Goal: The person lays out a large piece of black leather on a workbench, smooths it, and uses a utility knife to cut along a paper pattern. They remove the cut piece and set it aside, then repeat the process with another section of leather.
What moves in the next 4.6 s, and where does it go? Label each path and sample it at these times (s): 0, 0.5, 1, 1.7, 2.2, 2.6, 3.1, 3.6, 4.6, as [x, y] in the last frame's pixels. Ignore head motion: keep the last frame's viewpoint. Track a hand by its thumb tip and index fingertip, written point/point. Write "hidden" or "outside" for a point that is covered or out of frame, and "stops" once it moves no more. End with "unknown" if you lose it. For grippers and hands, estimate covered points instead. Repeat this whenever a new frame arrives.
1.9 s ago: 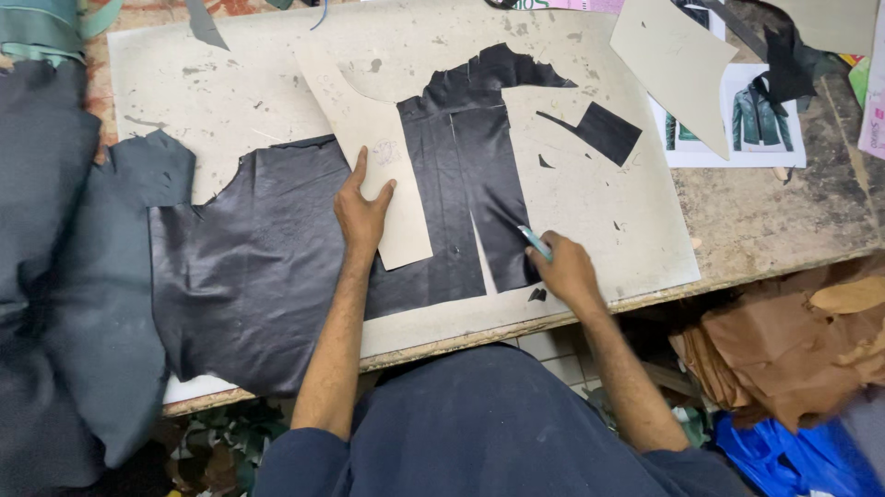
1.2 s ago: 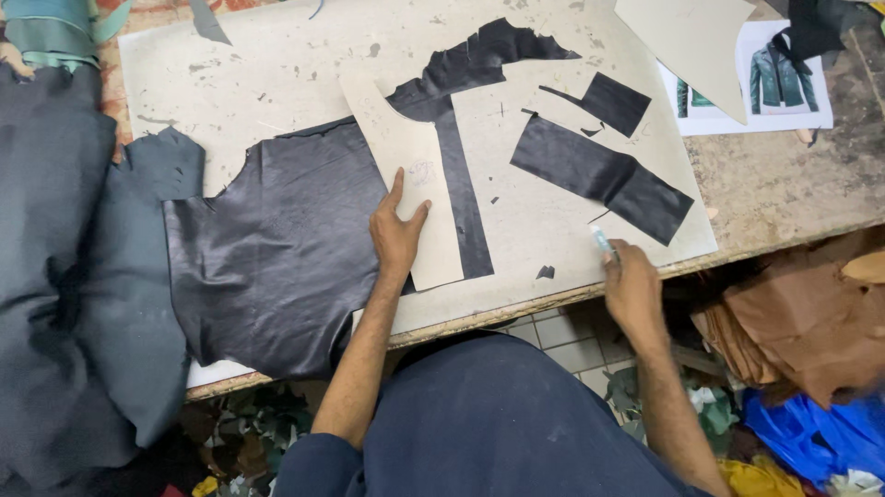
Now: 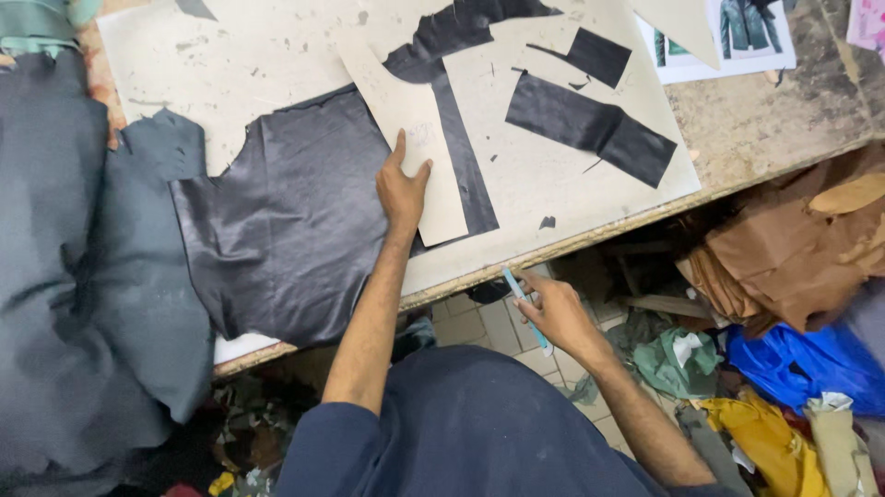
teal utility knife: [524, 304] [437, 83] [444, 90] [505, 266] [534, 245] [461, 196] [512, 138] [442, 154] [424, 250]
long beige paper pattern: [412, 138] [412, 137] [415, 127] [412, 141] [362, 133] stops
jagged black leather offcut: [463, 25] [465, 27] [466, 24] [425, 24] stops
narrow black leather strip: [466, 159] [466, 159] [466, 159] [466, 159] [466, 159] [466, 159] [466, 146] [483, 146] [483, 146]
left hand: [431, 165]/[400, 131] [433, 162]/[402, 128] [435, 162]/[405, 128] [433, 169]/[403, 134] [379, 160]/[348, 125] stops
right hand: [516, 299]/[516, 272] [436, 94]/[436, 67] [442, 102]/[441, 77] [505, 280]/[501, 251] [532, 249]/[538, 233] [463, 209]/[466, 189] [501, 149]/[501, 142] [447, 157]/[448, 139] [414, 244]/[417, 219]

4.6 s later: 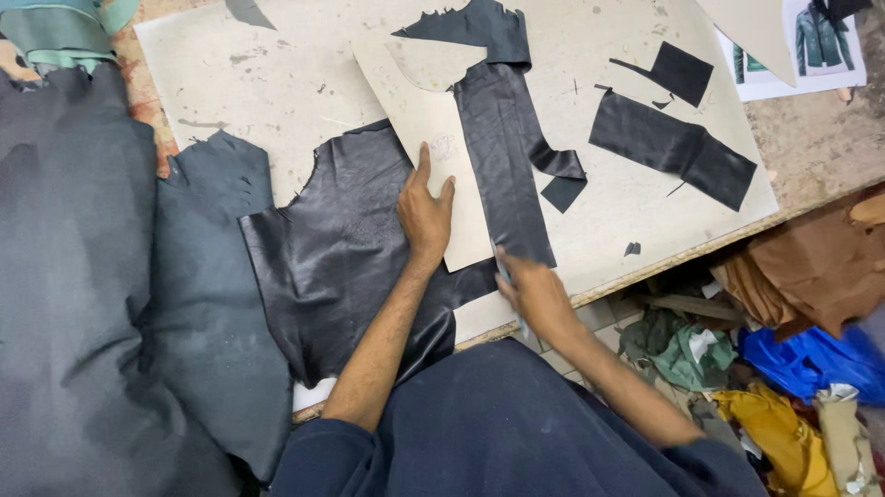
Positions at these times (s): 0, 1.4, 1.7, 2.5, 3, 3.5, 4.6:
teal utility knife: [509, 284] hidden [667, 81] [598, 260] [660, 210] hidden [585, 220]
long beige paper pattern: [431, 149] [322, 134] stops
large black leather piece: [359, 248] [394, 231] [393, 234] [411, 244] [402, 254] [368, 251] [368, 251]
rectangular black leather panel: [505, 173] [505, 173] [505, 173] [524, 182] [522, 190] [525, 195] [647, 141]
narrow black leather strip: [560, 173] [560, 173] [560, 173] [560, 173] [560, 173] [626, 200] hidden
left hand: [452, 182]/[421, 143] [468, 92]/[426, 50] [466, 92]/[452, 75] [480, 92]/[469, 85] [496, 93]/[482, 69] [494, 116]/[489, 98] [468, 94]/[448, 57]
right hand: [499, 278]/[499, 250] [538, 78]/[518, 72] [609, 82]/[595, 71] [569, 279]/[547, 265] [602, 199]/[607, 173] [643, 191]/[631, 189] [629, 131]/[634, 133]

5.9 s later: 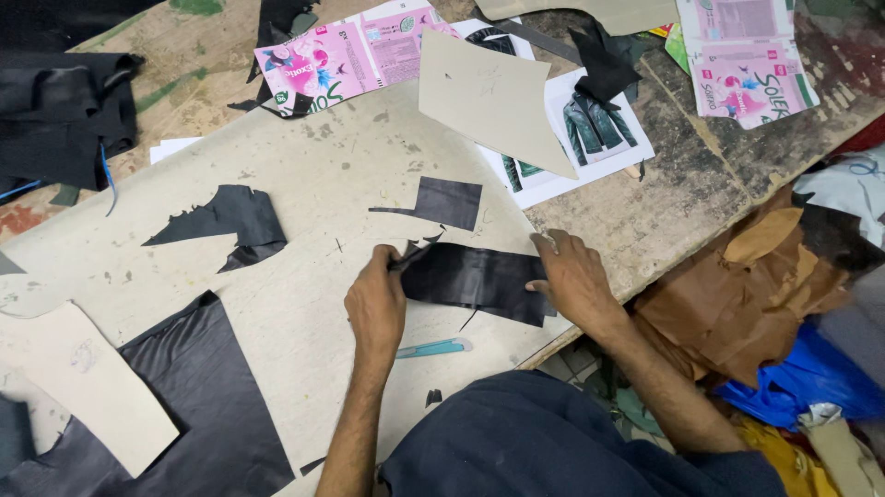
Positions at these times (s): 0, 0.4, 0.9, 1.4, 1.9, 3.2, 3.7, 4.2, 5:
large black leather piece: [187, 414] [187, 414] [187, 414] [187, 414] [187, 414] [150, 495] outside hidden hidden
rectangular black leather panel: [477, 286] [411, 343] [214, 354] outside hidden hidden hidden hidden hidden
rectangular black leather panel: [474, 280] [396, 344] [193, 355] outside hidden hidden hidden hidden hidden
stack of gray-black leather hides: [14, 435] [14, 435] [14, 435] [14, 435] [14, 435] [14, 435] [14, 435] outside outside
left hand: [399, 272]/[399, 262] [329, 355]/[344, 331] [96, 410]/[84, 393] outside outside outside outside outside outside
right hand: [524, 290]/[533, 235] [441, 335]/[425, 321] [280, 297]/[283, 290] [58, 98]/[27, 39] [334, 362]/[310, 342] outside outside outside outside

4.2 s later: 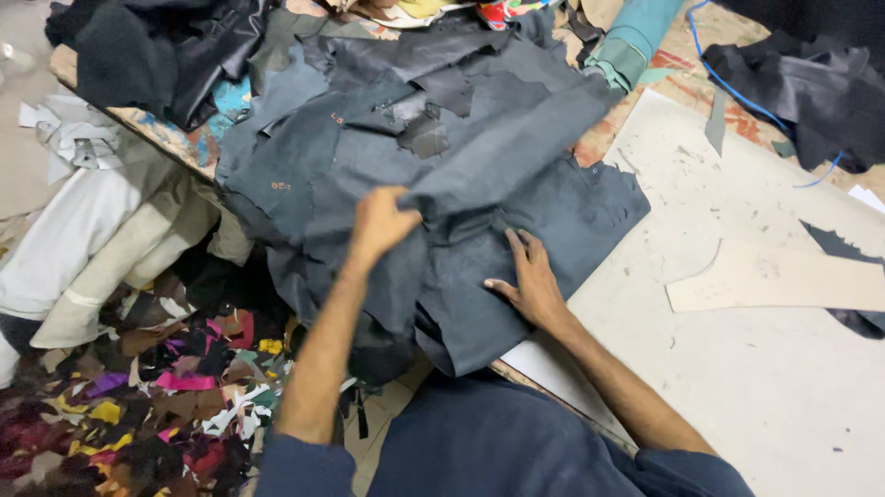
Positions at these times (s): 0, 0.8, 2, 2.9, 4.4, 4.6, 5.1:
stack of gray-black leather hides: [422, 186] [401, 172] [447, 220] [479, 235] [496, 306] [589, 325] [599, 313]
left hand: [416, 217]/[406, 196] [366, 188]/[369, 176] [517, 328]/[501, 321] [611, 444]/[608, 410] outside/[589, 467] outside/[602, 457] [575, 484]/[582, 448]
right hand: [485, 276]/[504, 231] [690, 364]/[702, 343] [487, 222]/[483, 186] [776, 291]/[764, 294] outside/[872, 194] [757, 363]/[721, 357] [706, 461]/[674, 432]

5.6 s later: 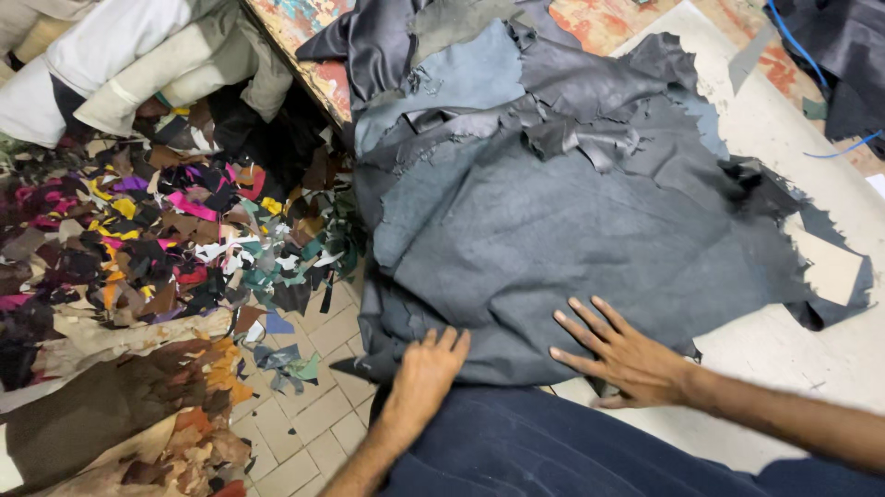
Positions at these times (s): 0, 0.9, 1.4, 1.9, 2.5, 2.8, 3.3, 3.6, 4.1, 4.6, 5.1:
stack of gray-black leather hides: [553, 228] [549, 221] [562, 204] [527, 181] [502, 125] [500, 104] [490, 68] [488, 69] [484, 81] [496, 92] [489, 97]
left hand: [447, 359]/[462, 330] [543, 348]/[526, 269] [485, 289]/[494, 272] [506, 245]/[498, 199] [461, 180]/[461, 175] [494, 173]/[465, 113] [414, 36]/[389, 24] [375, 15]/[368, 19] [309, 43]/[285, 32] [444, 125]/[465, 102] [450, 100]/[458, 64]
right hand: [585, 406]/[546, 345] [558, 280]/[552, 281] [540, 305]/[517, 271] [528, 247]/[530, 221] [504, 186]/[474, 129] [507, 139]/[483, 123] [502, 125]/[464, 58] [506, 124]/[471, 66] [494, 111]/[451, 61] [503, 160]/[484, 133] [490, 134]/[469, 102]

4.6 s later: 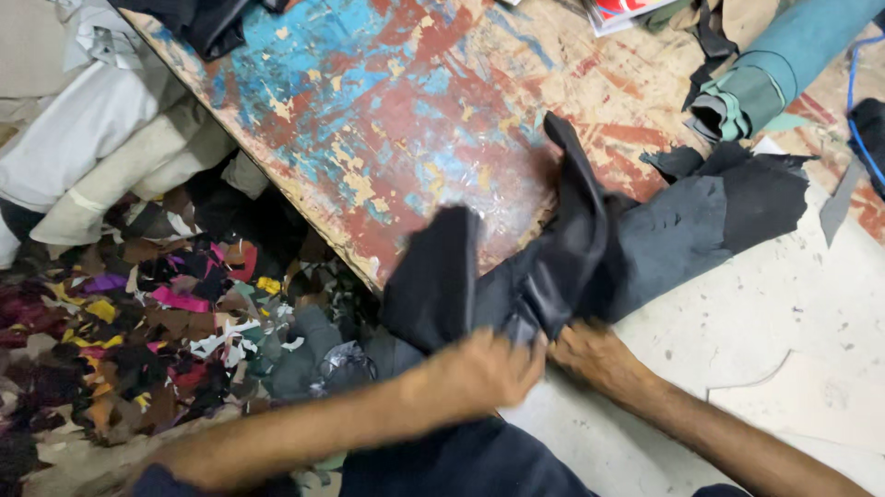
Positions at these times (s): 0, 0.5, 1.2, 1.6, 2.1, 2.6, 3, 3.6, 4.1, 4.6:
stack of gray-black leather hides: [553, 290] [544, 293] [532, 253] [517, 241] [512, 209] [490, 183] [498, 184] [497, 149] [501, 155] [487, 160]
blue cord: [860, 138] [860, 138] [860, 138] [860, 138] [860, 138] [860, 138] [860, 138] [881, 211] [856, 61] [541, 252]
left hand: [508, 366]/[532, 336] [498, 299]/[496, 238] [506, 146]/[497, 69] [419, 223]/[415, 201] [410, 198]/[375, 177] [433, 224]/[425, 196] [416, 244]/[402, 203] [443, 206]/[406, 116] [471, 199]/[447, 133] [455, 130]/[433, 148]
right hand: [558, 348]/[533, 318] [550, 341]/[523, 307] [521, 309]/[475, 240] [513, 305]/[467, 236] [492, 230]/[467, 226] [512, 240]/[460, 160] [496, 248]/[418, 181] [869, 163]/outside outside [489, 205]/[475, 152]

